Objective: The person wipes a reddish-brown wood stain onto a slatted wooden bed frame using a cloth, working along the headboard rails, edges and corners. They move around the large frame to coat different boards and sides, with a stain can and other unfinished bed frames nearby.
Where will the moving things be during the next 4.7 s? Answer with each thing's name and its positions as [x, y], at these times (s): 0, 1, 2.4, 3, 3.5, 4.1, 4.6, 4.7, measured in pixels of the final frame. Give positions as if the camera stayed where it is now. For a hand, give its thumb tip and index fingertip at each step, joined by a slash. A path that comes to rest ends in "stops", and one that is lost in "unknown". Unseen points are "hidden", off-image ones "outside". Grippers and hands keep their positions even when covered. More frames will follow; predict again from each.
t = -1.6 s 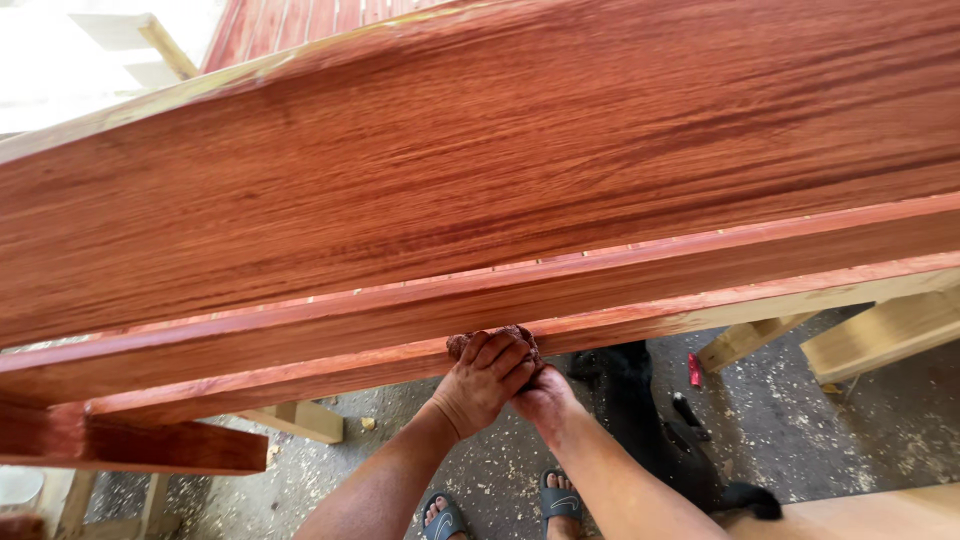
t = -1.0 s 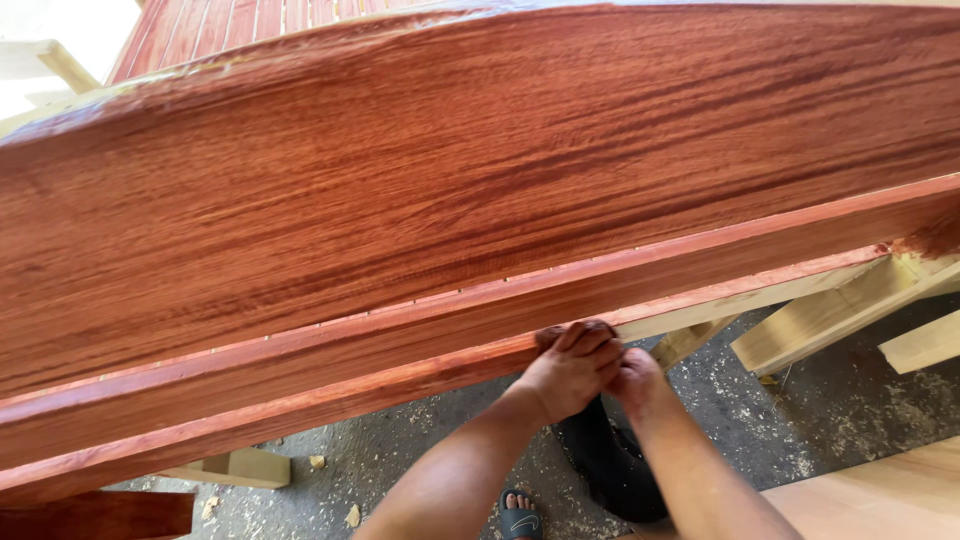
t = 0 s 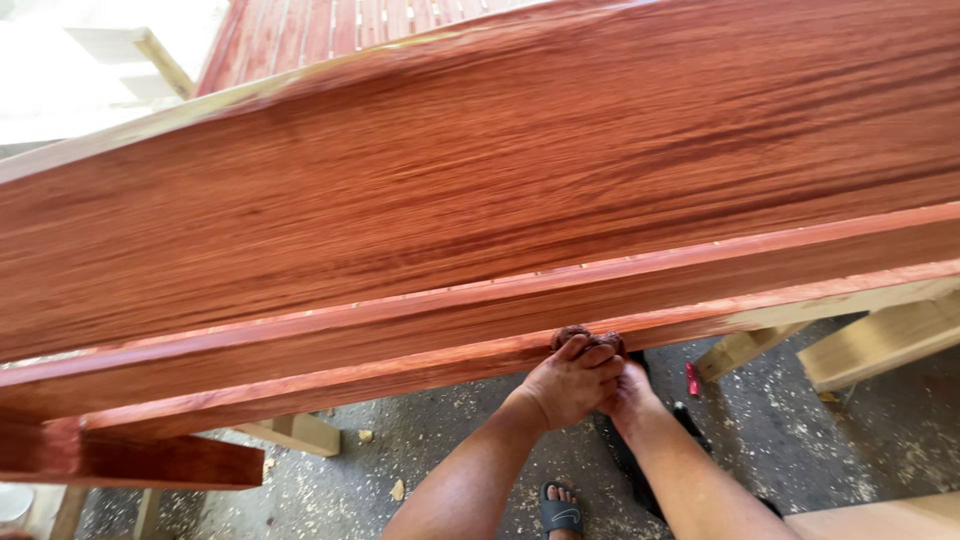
reddish-brown stain-soaked cloth: [586, 343] [271, 408] [609, 349] [781, 330] [920, 359] [862, 410] [882, 389] [861, 383]
left hand: [597, 400]/[608, 388] [275, 446]/[295, 427] [627, 394]/[651, 372] [801, 370]/[827, 356] [929, 363]/[918, 336] [918, 347]/[866, 335] [834, 345]/[874, 378] [831, 352]/[879, 383]
right hand: [600, 328]/[571, 326] [294, 375]/[274, 367] [641, 335]/[627, 319] [814, 339]/[790, 318] [903, 411]/[885, 391] [904, 426]/[893, 405] [920, 379]/[907, 365] [856, 387]/[887, 379]

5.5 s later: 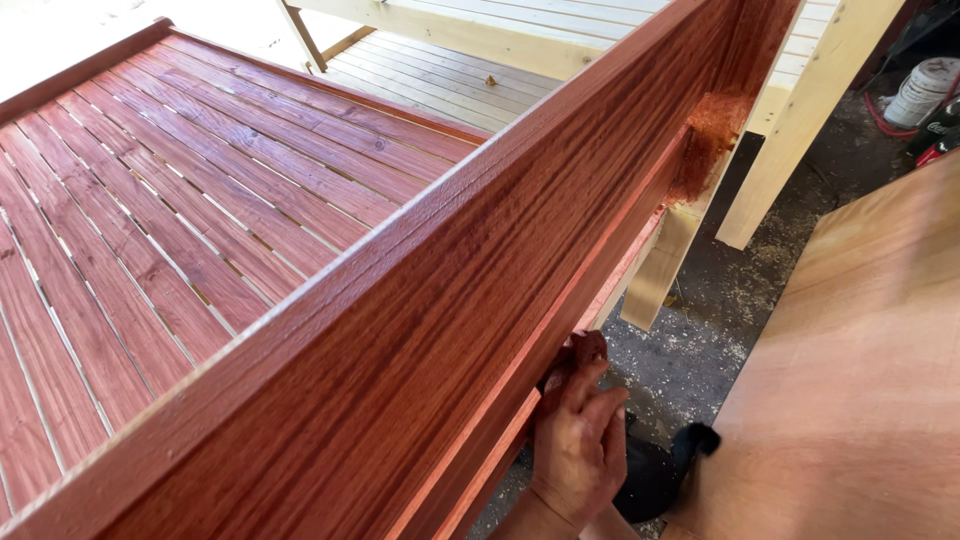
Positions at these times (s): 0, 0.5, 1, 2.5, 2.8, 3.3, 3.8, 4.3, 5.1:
reddish-brown stain-soaked cloth: [570, 364] [629, 279] [640, 267] [665, 241] [643, 284] [673, 283] [664, 248] [657, 274] [679, 247]
left hand: [619, 414]/[625, 394] [625, 406]/[636, 384] [615, 401]/[629, 379] [647, 331]/[666, 309] [645, 336]/[661, 308] [653, 351]/[676, 316] [660, 342]/[684, 309] [644, 354]/[667, 316] [654, 371]/[682, 334]
right hand: [567, 385]/[587, 357] [620, 259]/[628, 247] [633, 248]/[643, 236] [663, 219]/[670, 203] [625, 266]/[617, 256] [664, 245]/[653, 243] [668, 245]/[659, 232] [643, 270]/[637, 255] [666, 222]/[665, 208]

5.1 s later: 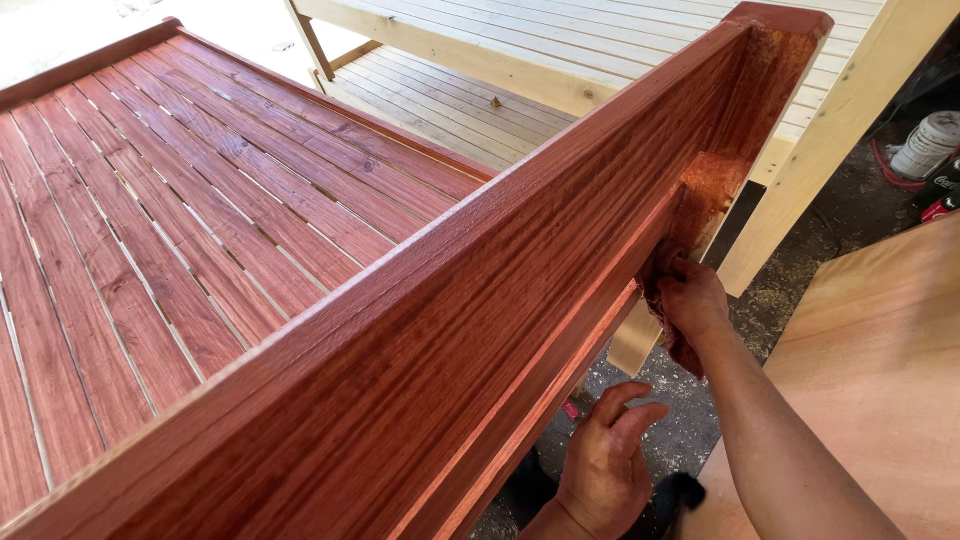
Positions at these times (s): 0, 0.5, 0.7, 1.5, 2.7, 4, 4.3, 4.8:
reddish-brown stain-soaked cloth: [669, 300] [610, 330] [568, 391] [585, 390] [533, 456] [609, 350] [633, 320] [573, 388]
left hand: [630, 443]/[663, 407] [629, 471]/[668, 432] [634, 493]/[677, 461] [613, 474]/[650, 451] outside outside/[613, 514] [589, 524]/[600, 499] outside
right hand: [657, 274]/[657, 257] [600, 337]/[603, 321] [563, 402]/[562, 383] [583, 360]/[573, 346] [551, 421]/[553, 418] [609, 332]/[629, 315] [644, 274]/[660, 248] [599, 331]/[608, 310]

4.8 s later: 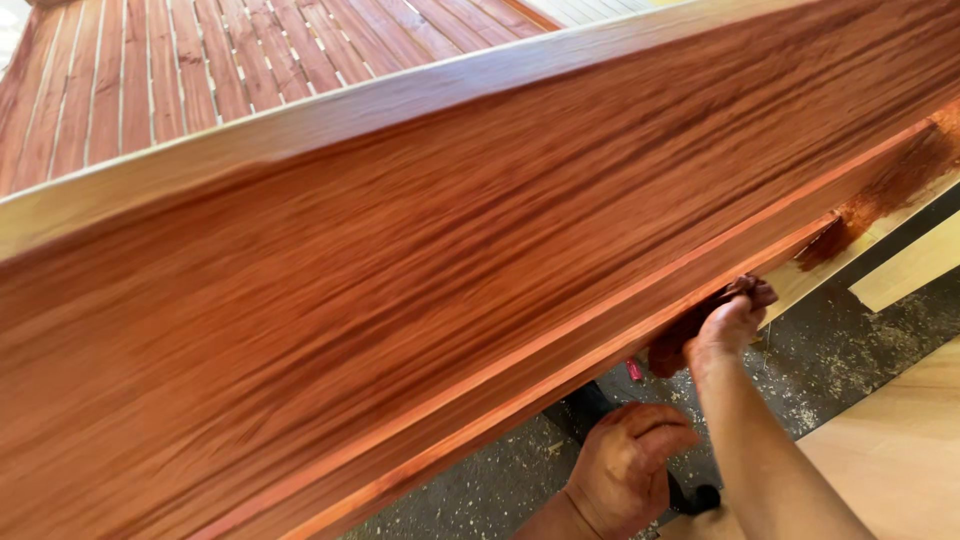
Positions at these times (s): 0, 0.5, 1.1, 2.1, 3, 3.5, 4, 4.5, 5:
reddish-brown stain-soaked cloth: [699, 322] [586, 372] outside outside outside [378, 484] [627, 344] [715, 309] [765, 315]
left hand: [658, 451]/[692, 437] [498, 502]/[520, 481] outside outside outside [426, 521]/[439, 500] [636, 430]/[670, 419] [707, 392]/[746, 375] [782, 368]/[719, 296]
right hand: [752, 274]/[768, 257] [610, 361]/[614, 368] [386, 478]/[401, 453] outside outside [452, 388]/[424, 391] [656, 290]/[628, 282] [746, 241]/[734, 224] [809, 286]/[783, 272]

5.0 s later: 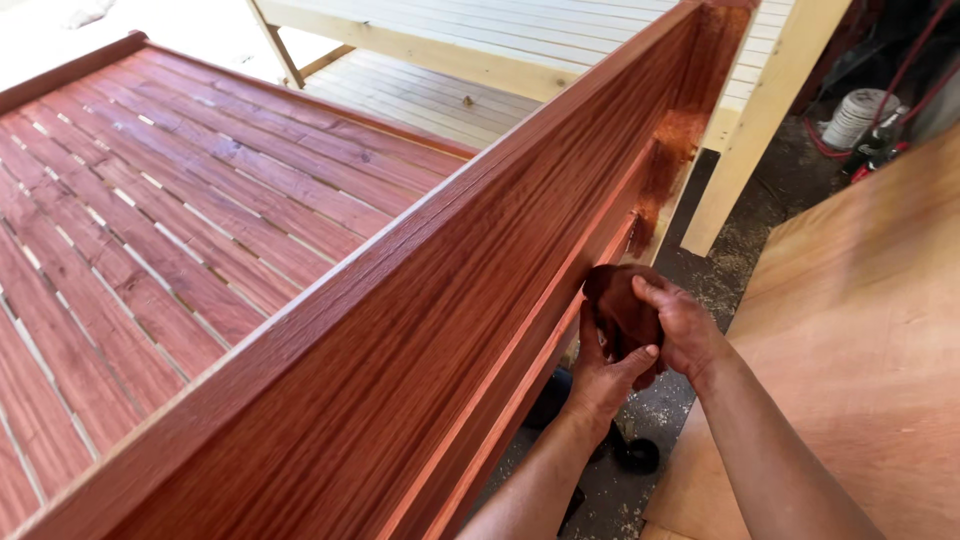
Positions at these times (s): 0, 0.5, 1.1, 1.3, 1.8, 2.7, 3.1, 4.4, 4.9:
reddish-brown stain-soaked cloth: [621, 310] [663, 333] [657, 319] [654, 317] [652, 336] [661, 341] [654, 332] [630, 311] [646, 307]
left hand: [650, 350]/[585, 306] [668, 342]/[658, 335] [647, 302]/[650, 301] [632, 304]/[644, 309] [618, 313]/[638, 323] [634, 319]/[646, 329] [641, 345]/[619, 330] [645, 342]/[631, 320] [660, 340]/[649, 318]
right hand: [639, 277]/[618, 271] [672, 321]/[651, 304] [669, 323]/[650, 322] [671, 309]/[656, 301] [690, 328]/[685, 320] [680, 312]/[665, 326] [662, 301]/[654, 275] [620, 277]/[613, 265] [645, 277]/[642, 274]

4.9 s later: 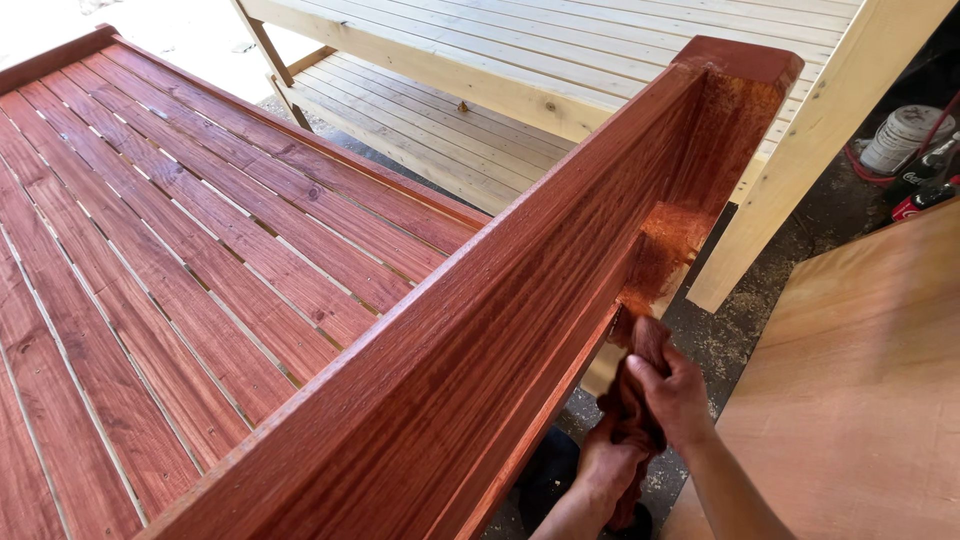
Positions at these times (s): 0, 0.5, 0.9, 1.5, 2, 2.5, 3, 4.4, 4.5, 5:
reddish-brown stain-soaked cloth: [633, 397] [616, 365] [616, 359] [622, 355] [622, 349] [610, 380] [617, 354] [625, 337] [625, 339] [616, 356]
left hand: [647, 443]/[638, 407] [630, 422]/[628, 399] [609, 412]/[606, 399] [618, 417]/[617, 396] [605, 403]/[607, 387] [605, 414]/[609, 409] [603, 406]/[610, 408] [602, 388]/[605, 369] [604, 388]/[602, 380] [613, 398]/[622, 400]
right hand: [633, 363]/[631, 356] [617, 353]/[623, 354] [610, 368]/[617, 370] [617, 361]/[618, 356] [617, 349]/[613, 337] [607, 378]/[608, 375] [614, 362]/[618, 368] [615, 342]/[613, 351] [616, 344]/[612, 346] [612, 367]/[620, 375]

